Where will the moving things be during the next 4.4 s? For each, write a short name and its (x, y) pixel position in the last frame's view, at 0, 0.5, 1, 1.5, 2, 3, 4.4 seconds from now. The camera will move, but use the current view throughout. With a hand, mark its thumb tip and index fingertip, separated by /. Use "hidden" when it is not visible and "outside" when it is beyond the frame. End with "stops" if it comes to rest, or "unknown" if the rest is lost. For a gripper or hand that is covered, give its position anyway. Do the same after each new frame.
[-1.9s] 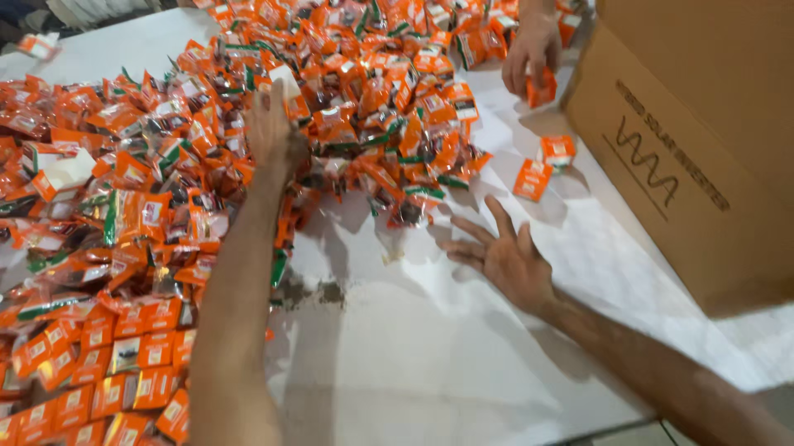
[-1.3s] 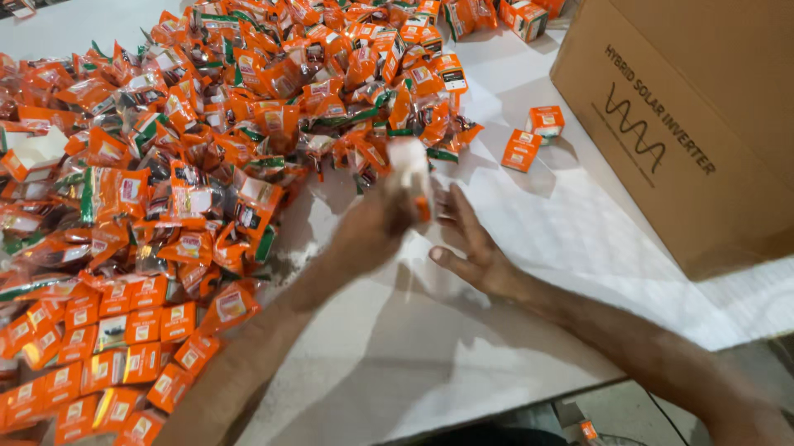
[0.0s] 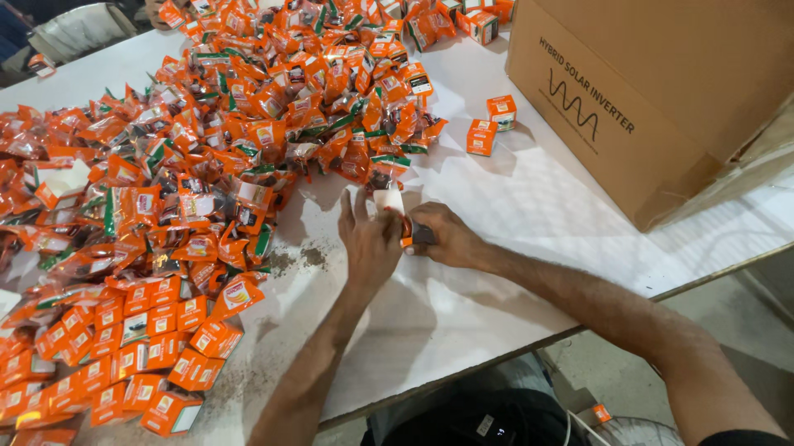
small orange carton: (396, 217) (398, 232) (393, 235) (389, 234) (396, 234) (455, 150) (455, 150)
left hand: (395, 222)/(396, 217) (390, 218)/(392, 209) (393, 210)/(396, 212) (406, 239)/(405, 215) (405, 243)/(402, 237) (267, 216)/(253, 179) (337, 214)/(349, 184)
right hand: (407, 255)/(409, 231) (413, 249)/(402, 213) (416, 243)/(404, 217) (417, 239)/(421, 207) (414, 248)/(417, 210) (468, 147)/(459, 123) (492, 147)/(434, 143)

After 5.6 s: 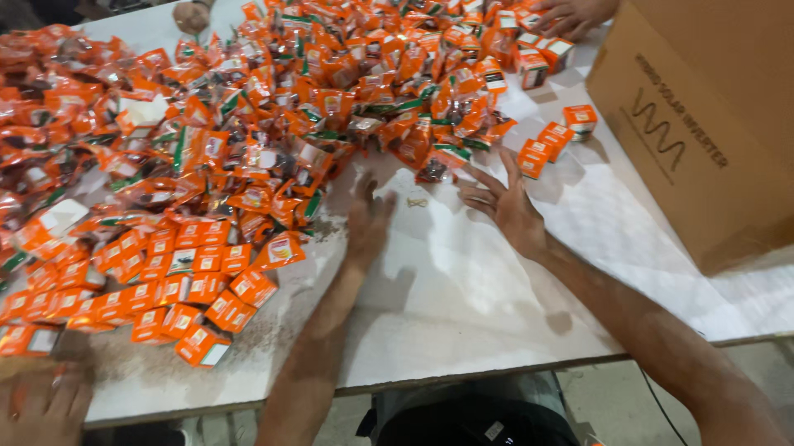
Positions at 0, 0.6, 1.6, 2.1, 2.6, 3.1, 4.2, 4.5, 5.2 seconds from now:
small orange carton: hidden hidden hidden hidden (282, 164) (463, 193) (451, 209) (445, 213) (447, 215)
orange and clear plastic packet: (442, 164) (442, 164) (442, 164) (442, 164) (442, 164) (446, 155) (443, 206) (439, 208) hidden
left hand: (392, 188)/(373, 162) (379, 186)/(388, 180) (424, 231)/(423, 214) (191, 140)/(109, 119) (274, 162)/(277, 155) (443, 181)/(457, 147) (445, 206)/(441, 193) (446, 200)/(441, 198) (441, 206)/(441, 187)
right hand: (524, 184)/(500, 148) (518, 174)/(477, 168) (473, 217)/(455, 216) (466, 221)/(454, 218) (447, 242)/(452, 190) (462, 219)/(475, 186) (449, 239)/(453, 206) (451, 236)/(460, 200) (454, 235)/(454, 206)

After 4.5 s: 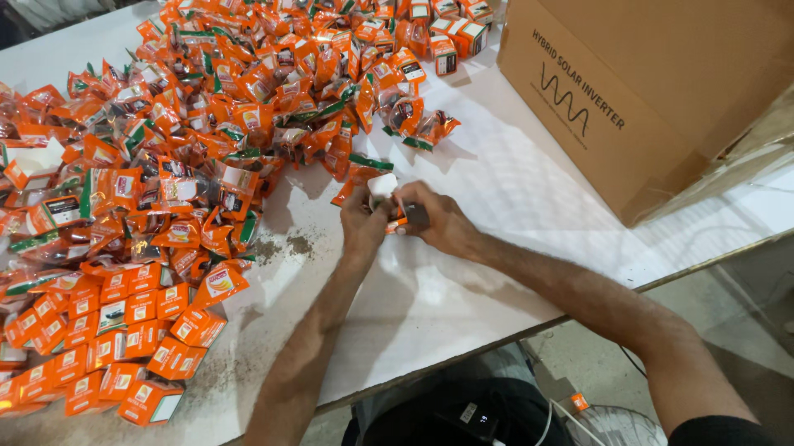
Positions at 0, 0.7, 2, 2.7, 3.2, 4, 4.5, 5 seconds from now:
small orange carton: (391, 211) (393, 213) (508, 109) stops
orange and clear plastic packet: (431, 129) (431, 129) (431, 129) (431, 129) (431, 129) (415, 156) (416, 155) (417, 149)
left hand: (388, 198)/(383, 197) (384, 205)/(381, 186) (390, 223)/(384, 200) (394, 230)/(389, 199) (397, 233)/(393, 211) (397, 231)/(392, 216) stops
right hand: (399, 233)/(400, 197) (400, 232)/(394, 203) (451, 119)/(474, 64) outside (408, 50)/(420, 37) (412, 161)/(414, 128) (412, 162)/(416, 127) (412, 164)/(421, 129)

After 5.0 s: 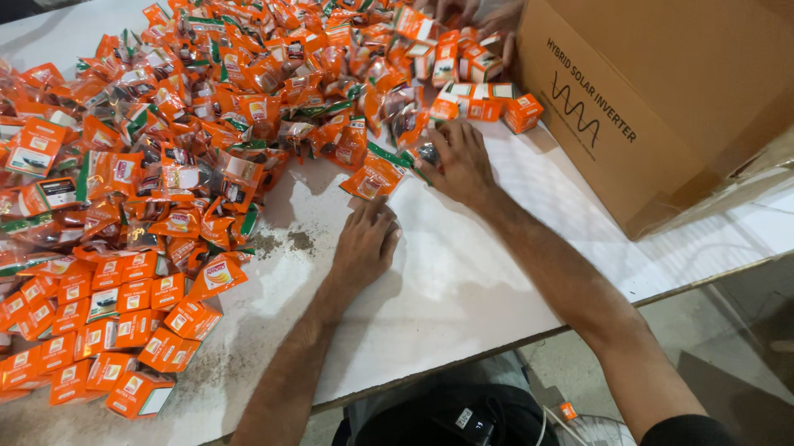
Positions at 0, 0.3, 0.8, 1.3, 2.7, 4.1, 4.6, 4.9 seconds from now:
orange and clear plastic packet: (375, 173) (355, 185) (322, 202) hidden hidden hidden hidden hidden
orange and clear plastic packet: (424, 151) (394, 181) hidden hidden hidden hidden hidden hidden
orange and clear plastic packet: hidden hidden hidden hidden (350, 198) (390, 232) hidden hidden
left hand: (398, 234)/(394, 219) (393, 228)/(385, 208) (427, 241)/(411, 190) (344, 181)/(306, 141) (354, 210)/(349, 198) (378, 221)/(384, 223) (399, 250)/(399, 228) (397, 246)/(394, 235)
right hand: (417, 166)/(429, 131) (390, 197)/(401, 150) (487, 129)/(479, 115) (363, 192)/(362, 113) (414, 251)/(411, 215) (401, 256)/(398, 223) (402, 254)/(413, 218) (401, 255)/(406, 222)

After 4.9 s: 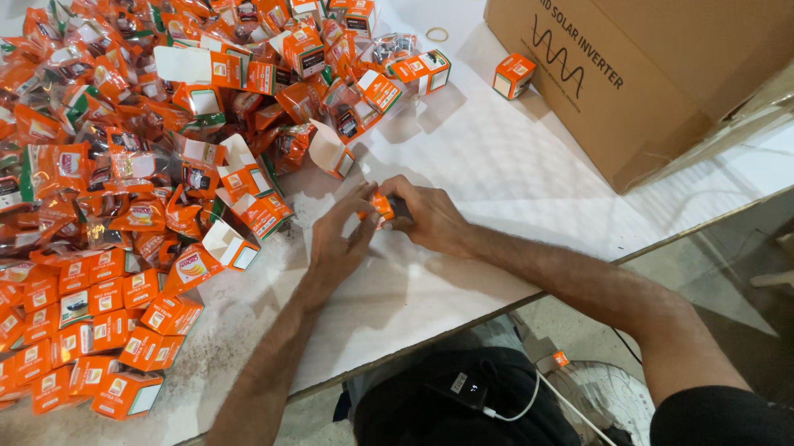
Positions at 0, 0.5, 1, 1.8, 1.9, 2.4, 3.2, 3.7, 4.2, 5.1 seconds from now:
small orange carton: (381, 206) (395, 179) (481, 88) stops
small orange carton: (330, 150) (330, 150) (345, 150) (393, 149) (394, 153) (381, 170) (371, 182) (368, 183) (362, 186) (373, 192)
orange and clear plastic packet: hidden hidden hidden hidden hidden (322, 164) (376, 189) (360, 179) (360, 182) hidden
left hand: (379, 218)/(375, 207) (369, 219)/(359, 193) (387, 176)/(382, 171) (371, 121)/(367, 96) (367, 124)/(376, 95) (326, 162)/(309, 141) (379, 185)/(376, 177) (372, 178)/(366, 175) (365, 191)/(362, 185) (375, 202)/(370, 180)
right hand: (384, 227)/(386, 192) (405, 195)/(398, 180) (402, 200)/(390, 142) (393, 186)/(394, 140) (395, 189)/(401, 150) (393, 200)/(385, 161) (388, 213)/(378, 172) (390, 210)/(386, 153) (397, 201)/(375, 168) (391, 209)/(391, 181)

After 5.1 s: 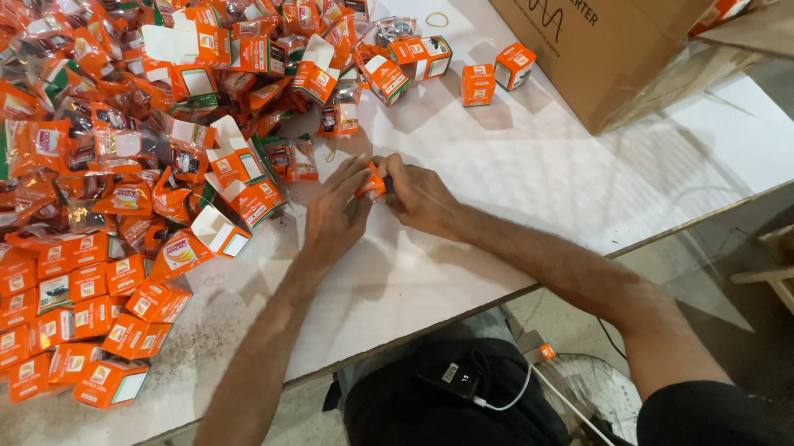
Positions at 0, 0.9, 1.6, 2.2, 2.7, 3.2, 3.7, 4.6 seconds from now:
small orange carton: (371, 181) (415, 125) (488, 78) stops
small orange carton: (385, 78) (385, 78) (392, 96) (379, 148) (378, 177) (360, 170) (357, 170) (364, 177)
orange and clear plastic packet: (339, 118) (339, 118) (339, 111) (338, 143) (362, 175) (342, 168) (342, 168) hidden
left hand: (371, 193)/(366, 170) (362, 201)/(360, 182) (360, 125)/(342, 96) (334, 159)/(336, 116) (359, 191)/(352, 160) (354, 166)/(345, 155) (352, 164)/(351, 166) (352, 171)/(357, 154)
right hand: (386, 200)/(387, 171) (418, 143)/(413, 99) (391, 117)/(411, 80) (375, 189)/(386, 119) (364, 202)/(367, 162) (357, 201)/(360, 158) (357, 201)/(369, 149) (359, 203)/(364, 172)

